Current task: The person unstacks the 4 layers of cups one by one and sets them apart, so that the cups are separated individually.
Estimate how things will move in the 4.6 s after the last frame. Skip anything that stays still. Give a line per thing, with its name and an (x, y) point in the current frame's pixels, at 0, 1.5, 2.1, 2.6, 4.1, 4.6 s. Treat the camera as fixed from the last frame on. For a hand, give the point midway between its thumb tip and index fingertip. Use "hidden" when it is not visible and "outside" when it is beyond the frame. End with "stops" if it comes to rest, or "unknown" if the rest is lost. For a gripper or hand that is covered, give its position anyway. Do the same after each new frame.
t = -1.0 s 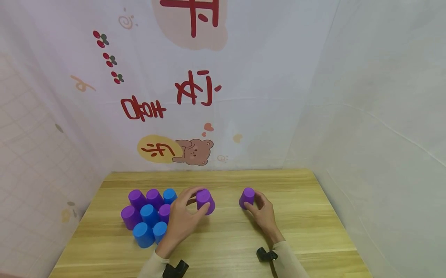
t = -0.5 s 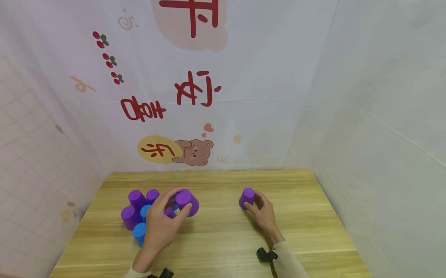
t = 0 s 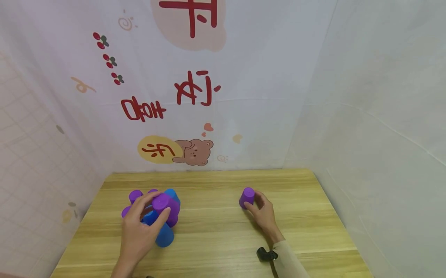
purple plastic cup: (166, 206) (124, 221) (117, 225) (115, 229) (124, 236) (124, 237)
left hand: (163, 203) (118, 215) (109, 218) (108, 224) (119, 232) (120, 232)

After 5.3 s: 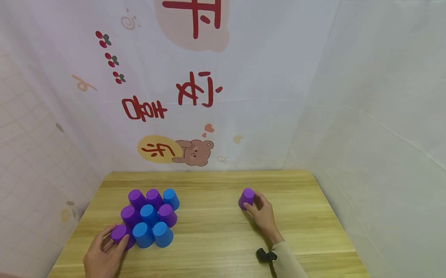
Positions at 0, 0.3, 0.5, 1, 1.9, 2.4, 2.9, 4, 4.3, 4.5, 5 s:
purple plastic cup: (247, 199) (246, 198) (245, 198) (239, 195) (218, 191) (209, 191) (195, 195) (187, 201) stops
right hand: (247, 200) (246, 199) (246, 199) (240, 196) (218, 191) (207, 191) (192, 194) (184, 200) stops

